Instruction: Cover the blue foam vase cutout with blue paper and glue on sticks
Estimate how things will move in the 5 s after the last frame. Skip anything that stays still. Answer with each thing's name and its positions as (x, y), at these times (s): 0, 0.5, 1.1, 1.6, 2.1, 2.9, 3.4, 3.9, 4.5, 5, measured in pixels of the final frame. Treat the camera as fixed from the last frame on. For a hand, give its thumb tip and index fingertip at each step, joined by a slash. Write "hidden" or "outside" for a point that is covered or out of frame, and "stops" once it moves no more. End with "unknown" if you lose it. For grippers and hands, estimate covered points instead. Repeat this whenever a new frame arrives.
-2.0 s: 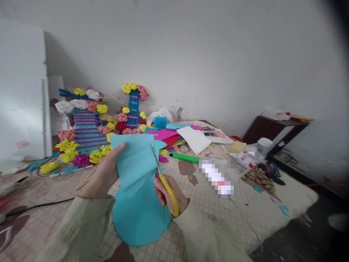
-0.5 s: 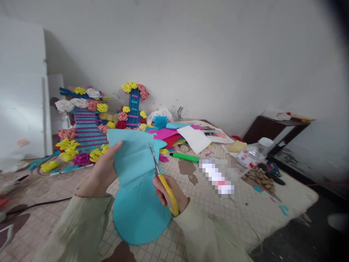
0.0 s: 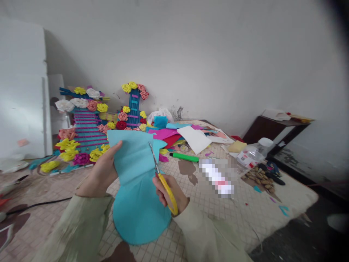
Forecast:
left hand: (125, 144)/(131, 140) (127, 146)/(134, 141) (130, 146)/(137, 142) (129, 145)/(136, 140) (129, 144)/(136, 140) (122, 141)/(120, 140) unknown

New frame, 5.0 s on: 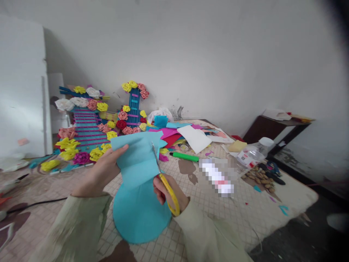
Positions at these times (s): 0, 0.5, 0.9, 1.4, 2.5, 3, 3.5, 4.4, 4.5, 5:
left hand: (132, 145)/(135, 142) (125, 140)/(130, 140) (124, 139)/(134, 138) (123, 141)/(133, 137) (123, 139)/(133, 137) (127, 142)/(133, 138) stops

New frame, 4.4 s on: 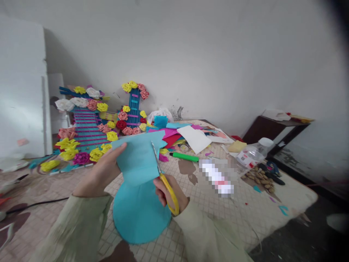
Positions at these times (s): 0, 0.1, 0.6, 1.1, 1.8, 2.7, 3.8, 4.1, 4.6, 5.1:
yellow and red handled scissors: (162, 176) (162, 176) (161, 175) (163, 175) (163, 175) (164, 174) (164, 173) (164, 173) (171, 165) (181, 161)
left hand: (130, 143)/(136, 142) (129, 143)/(137, 141) (130, 143)/(137, 141) (134, 146)/(139, 143) (133, 144)/(139, 142) (135, 147)/(138, 146) (137, 150)/(140, 146) (137, 150)/(139, 147) (122, 144)/(127, 141) (128, 148)/(130, 151)
right hand: (150, 179)/(158, 188) (150, 179)/(157, 188) (149, 178)/(156, 188) (151, 178)/(156, 187) (151, 177)/(155, 186) (152, 177)/(158, 186) (153, 176)/(159, 186) (153, 176)/(159, 185) (163, 162)/(164, 175) (175, 156)/(173, 171)

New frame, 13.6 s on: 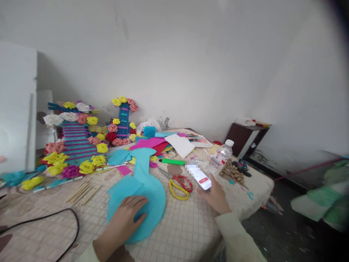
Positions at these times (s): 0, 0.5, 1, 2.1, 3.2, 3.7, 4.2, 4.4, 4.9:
light blue paper sheet: (128, 192) (128, 192) (128, 192) (136, 217) (114, 209) (129, 213) (142, 210) (146, 205) (148, 218)
left hand: (142, 214)/(150, 203) (142, 219)/(149, 207) (143, 226)/(148, 212) (120, 189)/(122, 191) (97, 187)/(97, 188) (129, 194)/(131, 195) (140, 217)/(136, 212) (148, 224)/(144, 232) (109, 191)/(116, 200)
right hand: (200, 188)/(210, 175) (200, 184)/(210, 172) (142, 170)/(141, 166) unknown

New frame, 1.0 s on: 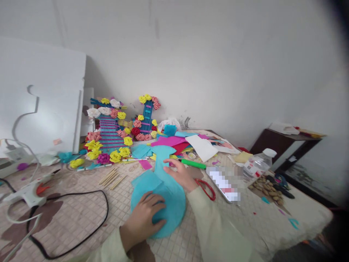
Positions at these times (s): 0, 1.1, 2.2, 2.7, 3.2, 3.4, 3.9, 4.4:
light blue paper sheet: (150, 186) (158, 213) (139, 200) (151, 207) (164, 208) (167, 203) (168, 217) (166, 217)
left hand: (164, 223)/(169, 211) (145, 183)/(145, 184) (125, 176)/(125, 177) (152, 188)/(153, 189) (163, 214)/(158, 208) (170, 224)/(166, 230) (135, 183)/(140, 192) (120, 181)/(122, 181)

